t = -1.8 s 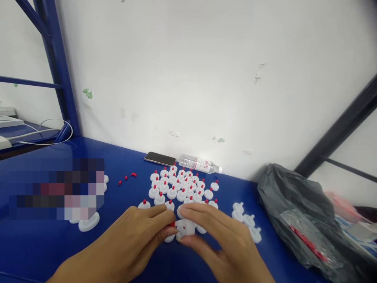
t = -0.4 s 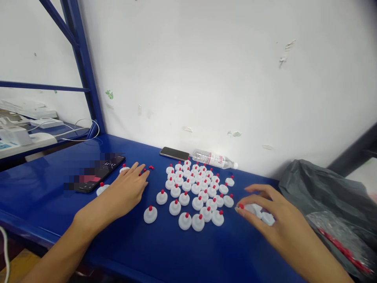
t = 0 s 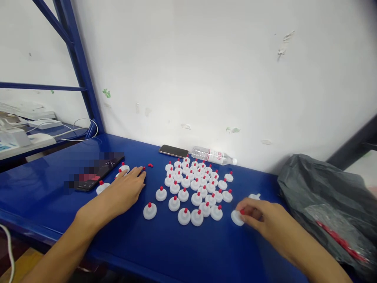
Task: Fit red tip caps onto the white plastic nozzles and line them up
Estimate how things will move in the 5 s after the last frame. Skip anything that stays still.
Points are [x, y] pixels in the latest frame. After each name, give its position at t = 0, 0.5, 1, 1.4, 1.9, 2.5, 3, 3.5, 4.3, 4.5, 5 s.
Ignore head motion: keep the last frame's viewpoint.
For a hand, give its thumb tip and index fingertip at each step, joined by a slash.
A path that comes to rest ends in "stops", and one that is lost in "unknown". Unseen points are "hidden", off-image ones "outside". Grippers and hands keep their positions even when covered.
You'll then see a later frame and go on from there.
white plastic nozzle: [268, 216] [268, 216] [270, 216] [226, 201] [190, 207] [190, 203] [187, 201] [185, 201] [177, 210] [177, 208] [180, 203]
left hand: [141, 182]/[146, 177] [144, 181]/[152, 187] [147, 182]/[153, 187] [162, 183]/[171, 185] [177, 208]/[191, 210] [178, 205]/[189, 210] [177, 201]/[186, 204] [178, 199]/[174, 211] [168, 202]/[169, 221] stops
right hand: [238, 213]/[235, 215] [281, 221]/[280, 220] [270, 214]/[274, 221] [224, 202]/[219, 197] [189, 209]/[182, 184] [188, 208]/[180, 185] [190, 210]/[182, 185] [185, 207]/[183, 191] [176, 220]/[168, 194] [178, 219]/[174, 187] [180, 218]/[164, 195]

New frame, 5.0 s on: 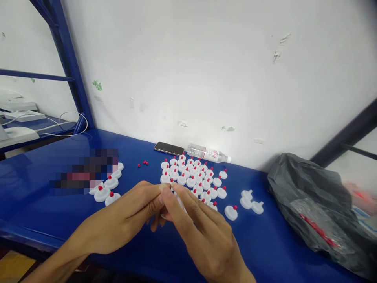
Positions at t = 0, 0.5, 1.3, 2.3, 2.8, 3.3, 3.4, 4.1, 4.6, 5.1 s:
white plastic nozzle: [179, 201] [218, 189] [236, 199] [232, 205] stops
white plastic nozzle: [257, 208] hidden hidden hidden [257, 206] [255, 209] [254, 210] [220, 192] [187, 207] [187, 205]
red tip cap: hidden [207, 180] [240, 192] [236, 200] stops
red tip cap: [138, 165] hidden hidden hidden hidden hidden hidden [157, 176] [177, 203] [174, 203]
left hand: [165, 198]/[168, 218] [158, 175]/[157, 179] [132, 187]/[144, 167] [136, 185]/[149, 168] [139, 169]/[147, 163] [137, 165]/[140, 170] [138, 164]/[139, 170] [157, 181]/[157, 178] [172, 204]/[182, 204] [174, 204]/[183, 201]
right hand: [178, 216]/[162, 193] [216, 193]/[207, 182] [239, 195]/[239, 196] [243, 194]/[239, 196] [265, 205]/[262, 207] [252, 211]/[252, 208] [253, 210]/[253, 209] [218, 197]/[214, 181] [184, 215]/[176, 196] [184, 211]/[177, 192]

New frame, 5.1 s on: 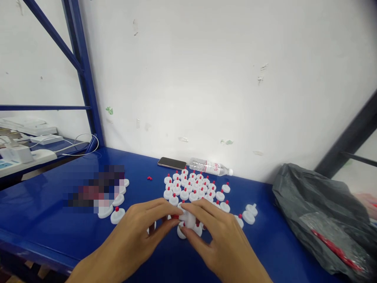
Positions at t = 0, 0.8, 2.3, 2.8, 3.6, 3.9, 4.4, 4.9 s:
white plastic nozzle: [188, 219] [188, 218] [207, 205] [240, 190] [233, 201] stops
white plastic nozzle: [252, 210] [252, 210] [252, 210] [252, 210] [252, 210] [252, 205] [237, 178] [213, 197]
red tip cap: [176, 217] [176, 217] [197, 203] [240, 185] [235, 196] stops
red tip cap: [151, 178] [151, 178] [151, 178] hidden hidden hidden hidden [199, 196]
left hand: [176, 218]/[184, 215] [168, 219]/[177, 226] [170, 205]/[170, 217] [153, 177]/[159, 174] [150, 178]/[150, 180] [151, 178]/[151, 181] [169, 170]/[170, 170] [196, 197]/[200, 195]
right hand: [186, 226]/[179, 206] [185, 226]/[179, 204] [206, 205]/[201, 195] [236, 186]/[239, 188] [249, 193]/[250, 201] [249, 200]/[250, 203] [239, 180]/[232, 177] [199, 208]/[201, 179]

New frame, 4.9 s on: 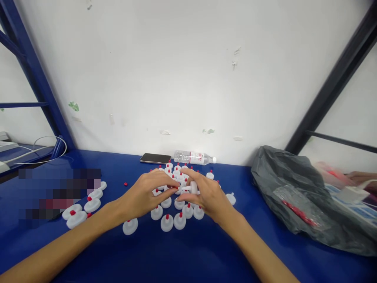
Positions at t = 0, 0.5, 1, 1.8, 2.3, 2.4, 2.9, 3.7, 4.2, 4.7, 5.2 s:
white plastic nozzle: [192, 188] [190, 191] [184, 188] [181, 191] [180, 189] [180, 186] [233, 166] [216, 179] stops
white plastic nozzle: [231, 199] [231, 199] [231, 199] [231, 199] [231, 199] [231, 199] [231, 199] [231, 199] [231, 181] [186, 183] [182, 195]
red tip cap: [179, 189] [181, 192] [174, 187] hidden hidden hidden [226, 162] [217, 174] stops
red tip cap: [125, 185] [125, 185] [125, 185] [125, 185] [125, 185] [125, 185] [125, 185] [135, 178] [142, 169] hidden hidden
left hand: [176, 190]/[180, 188] [178, 194]/[183, 193] [176, 188]/[178, 184] [172, 190]/[167, 199] [174, 187]/[167, 199] [175, 185]/[168, 197] [127, 177]/[124, 177] [127, 180]/[135, 181] [141, 170]/[144, 171] [164, 177]/[167, 175] [169, 195]/[180, 196]
right hand: [179, 201]/[180, 171] [174, 201]/[177, 178] [178, 198]/[180, 180] [176, 200]/[179, 187] [178, 196]/[178, 186] [180, 194]/[179, 183] [227, 165]/[229, 164] [226, 179]/[229, 181] [229, 178]/[227, 181] [181, 198]/[184, 176] [175, 204]/[176, 181]

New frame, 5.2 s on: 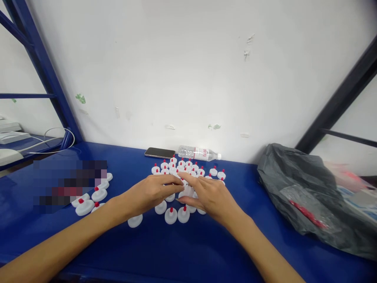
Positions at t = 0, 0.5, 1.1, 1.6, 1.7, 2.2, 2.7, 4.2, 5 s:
white plastic nozzle: [187, 189] [187, 187] [183, 184] [182, 185] [182, 183] [175, 185] [223, 165] hidden hidden
small bunch of red-capped white nozzles: [95, 197] [95, 197] [95, 197] [95, 197] [95, 197] [95, 197] [95, 197] [154, 190] hidden
left hand: [173, 189]/[184, 191] [177, 190]/[183, 187] [175, 185]/[169, 193] [175, 183]/[168, 192] [173, 184]/[168, 192] [173, 183]/[167, 191] [142, 164]/[151, 169] [156, 176]/[162, 168] [134, 147]/[139, 147]
right hand: [179, 198]/[180, 175] [185, 191]/[178, 177] [182, 193]/[178, 174] [180, 191]/[177, 174] [180, 191]/[177, 174] [179, 189]/[173, 174] [219, 166]/[219, 160] [226, 172]/[222, 168] [224, 155]/[215, 159]

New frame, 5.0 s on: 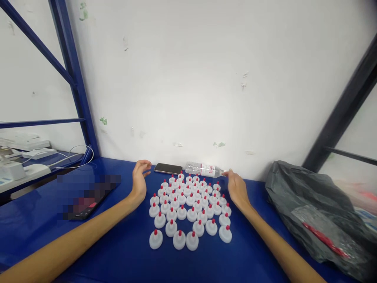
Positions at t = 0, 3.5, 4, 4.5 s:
left hand: [147, 164]/[151, 164] [161, 168]/[161, 167] unknown
right hand: [230, 171]/[222, 175] [223, 181]/[223, 180] [220, 184]/[221, 183] [219, 181]/[222, 182]

